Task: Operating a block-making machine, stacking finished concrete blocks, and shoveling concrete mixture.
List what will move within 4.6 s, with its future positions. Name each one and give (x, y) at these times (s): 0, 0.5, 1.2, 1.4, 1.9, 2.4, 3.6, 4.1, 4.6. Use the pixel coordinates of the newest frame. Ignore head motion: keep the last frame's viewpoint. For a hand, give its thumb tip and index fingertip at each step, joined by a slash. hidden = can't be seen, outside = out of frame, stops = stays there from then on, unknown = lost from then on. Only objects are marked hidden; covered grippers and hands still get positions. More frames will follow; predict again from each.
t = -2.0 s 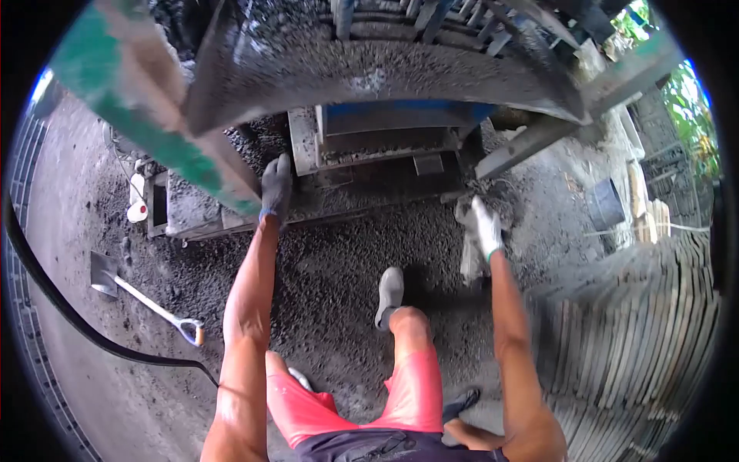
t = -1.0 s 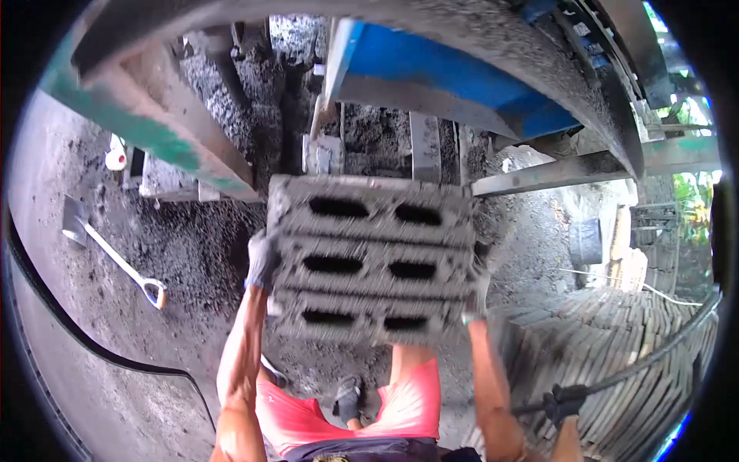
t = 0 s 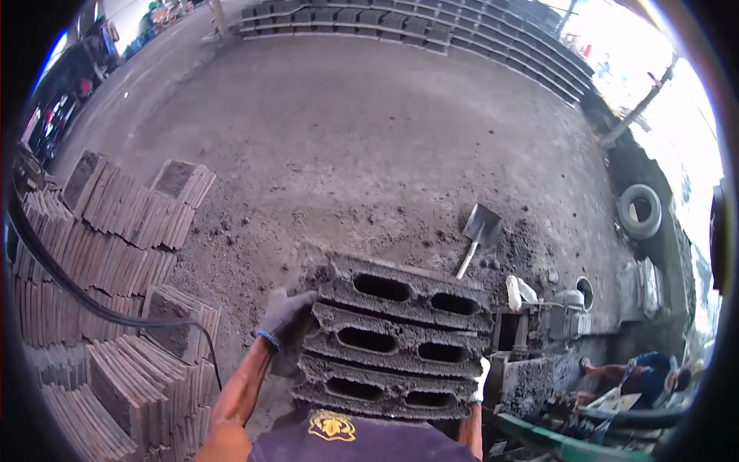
grey board with three hollow concrete blocks: (395, 338) (367, 198) (361, 66) (356, 44) (358, 26) (344, 8) (339, 8) (335, 12) (330, 11)
left hand: (316, 296)/(313, 298) (283, 183)/(283, 194) (309, 58)/(308, 63) (309, 37)/(308, 41) (318, 23)/(317, 27) (312, 7)/(312, 10) (316, 25)/(317, 28) (317, 18)/(319, 21) (312, 19)/(313, 23)
right hand: (467, 360)/(468, 355) (442, 195)/(444, 205) (415, 78)/(416, 85) (406, 58)/(410, 61) (397, 34)/(398, 38) (377, 13)/(378, 15) (349, 0)/(354, 1) (346, 8)/(350, 10) (345, 8)/(347, 10)

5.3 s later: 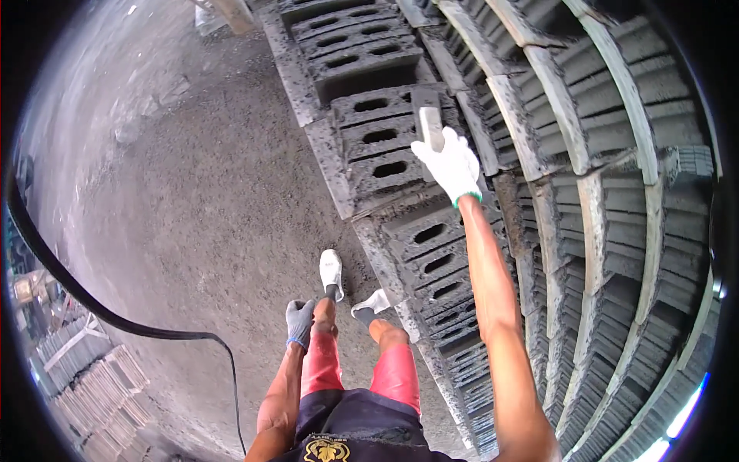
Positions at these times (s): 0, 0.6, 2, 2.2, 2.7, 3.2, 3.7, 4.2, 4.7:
hand float with a pale block handle: (431, 129) (526, 234) hidden hidden hidden hidden hidden hidden hidden
left hand: (309, 301)/(306, 304) (295, 336)/(294, 340) (281, 413)/(287, 412) (279, 432)/(286, 430) (289, 424)/(290, 424) (245, 452)/(246, 452) (240, 450)/(241, 449) outside outside
right hand: (421, 149)/(449, 140) (508, 224)/(519, 230) (275, 328)/(280, 322) (267, 298)/(266, 292) (175, 410)/(175, 405) (182, 401)/(182, 400) (173, 437)/(173, 434) (181, 435)/(181, 433) (189, 457)/(188, 454)

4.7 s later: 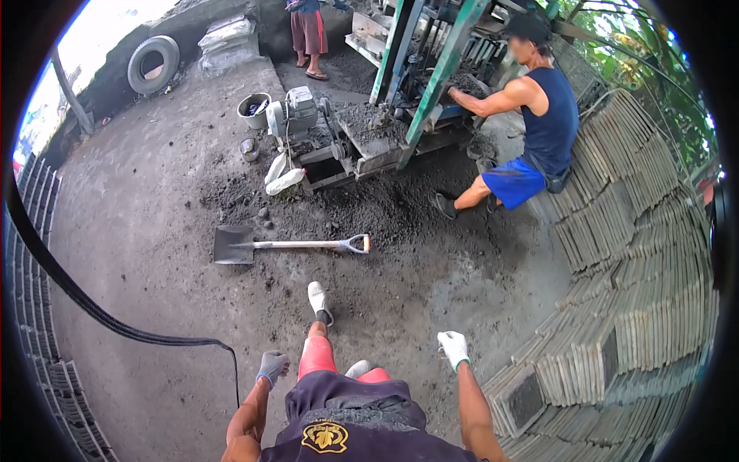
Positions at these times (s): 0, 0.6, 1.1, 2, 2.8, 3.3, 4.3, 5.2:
shovel with a D-handle: (291, 245) (291, 245) (298, 251) (278, 235) (454, 169) (407, 198) (390, 191) (410, 190)
left hand: (286, 357)/(286, 360) (290, 326)/(291, 328) (284, 348)/(286, 351) (313, 225)/(305, 210) (434, 184)/(431, 188) (381, 197)/(373, 200) (353, 206)/(345, 209) (355, 219)/(354, 218)
right hand: (438, 337)/(438, 340) (404, 292)/(409, 299) (373, 262)/(383, 263) (319, 281)/(326, 274) (458, 199)/(456, 188) (404, 211)/(403, 205) (385, 223)/(384, 215) (409, 238)/(408, 233)

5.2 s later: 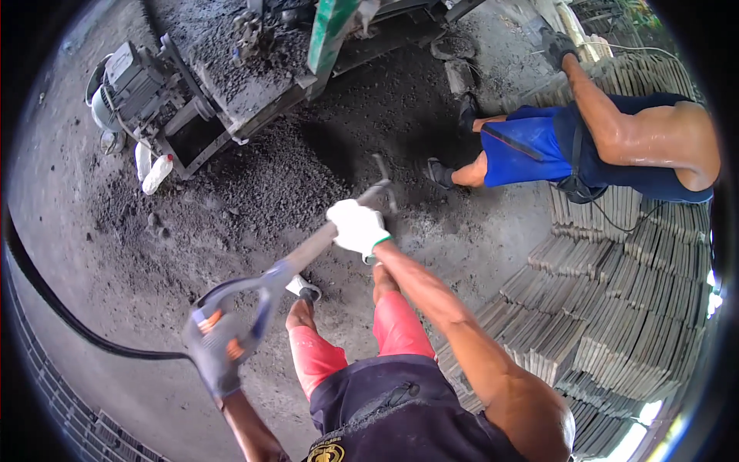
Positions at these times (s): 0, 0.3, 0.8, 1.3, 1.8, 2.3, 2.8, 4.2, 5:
brown board with three hollow concrete blocks: hidden hidden hidden hidden hidden hidden hidden (367, 34) (374, 13)
shovel with a D-handle: (312, 247) (310, 252) (131, 328) (167, 290) (177, 320) stops
left hand: (231, 316)/(230, 305) (257, 314)/(249, 295) (154, 389)/(141, 380) (221, 310)/(219, 307) (323, 317)/(322, 314) (336, 316)/(333, 315) (343, 310)/(341, 309) (316, 93)/(320, 92) (300, 24)/(297, 32)
right hand: (341, 231)/(341, 220) (338, 226)/(336, 215) (281, 285)/(273, 264) (422, 287)/(427, 275) (445, 314)/(446, 305) (442, 315)/(441, 311) (460, 315)/(458, 313) (448, 113)/(450, 123) (437, 8)/outside

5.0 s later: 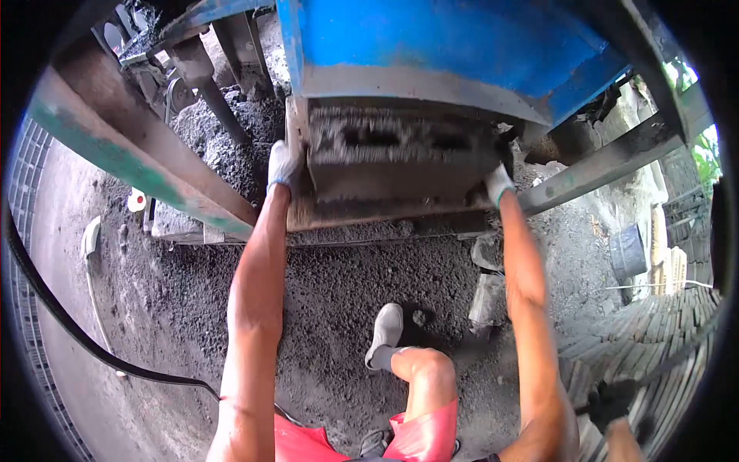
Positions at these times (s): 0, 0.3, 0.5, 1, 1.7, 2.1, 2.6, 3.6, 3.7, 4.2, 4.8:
brown board with three hollow concrete blocks: (398, 159) (408, 290) (393, 394) outside hidden hidden hidden hidden hidden hidden hidden
left hand: (298, 140)/(296, 148) (316, 272)/(319, 280) (288, 381)/(291, 375) outside unknown
right hand: (489, 179)/(482, 163) (505, 295)/(500, 283) (502, 346)/(498, 340) (311, 357)/(304, 359) (68, 391)/(72, 389) unknown

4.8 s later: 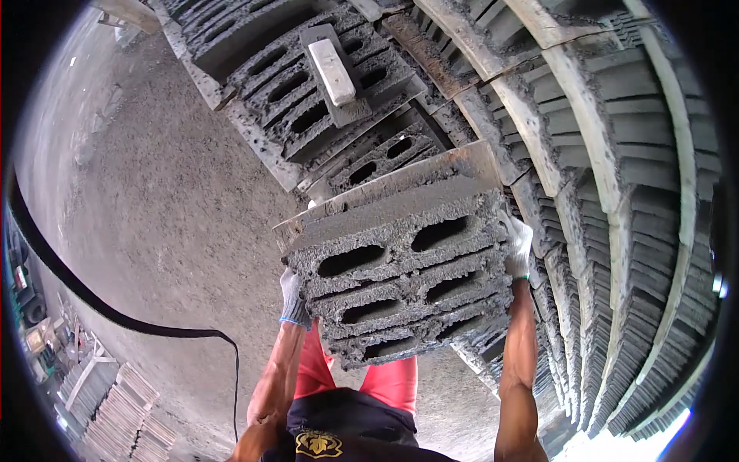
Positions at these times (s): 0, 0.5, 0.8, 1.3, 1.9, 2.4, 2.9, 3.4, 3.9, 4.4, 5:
brown board with three hollow concrete blocks: (401, 271) (397, 217) (402, 203) (395, 194) (395, 194) (395, 194) (395, 194) hidden hidden hidden hidden
hand float with a pale block handle: (334, 74) (334, 74) (334, 74) (334, 74) (483, 143) (421, 166) (422, 148) hidden hidden hidden hidden
left hand: (305, 264)/(307, 258) (296, 277)/(303, 266) (290, 281)/(299, 269) (285, 275)/(283, 282) (275, 314)/(274, 318) (296, 380)/(295, 382) (350, 394)/(353, 394) (300, 424)/(302, 421) (319, 426)/(322, 424) (287, 457)/(287, 458) (286, 456)/(286, 454)
right hand: (500, 212)/(505, 232) (475, 157)/(479, 172) (466, 144)/(471, 153) (440, 135)/(454, 126) (467, 143)/(489, 145) (422, 178)/(441, 172) (383, 179)/(407, 161) (265, 301)/(273, 295) (205, 391)/(204, 387) (219, 422)/(218, 417) (215, 446)/(214, 441)

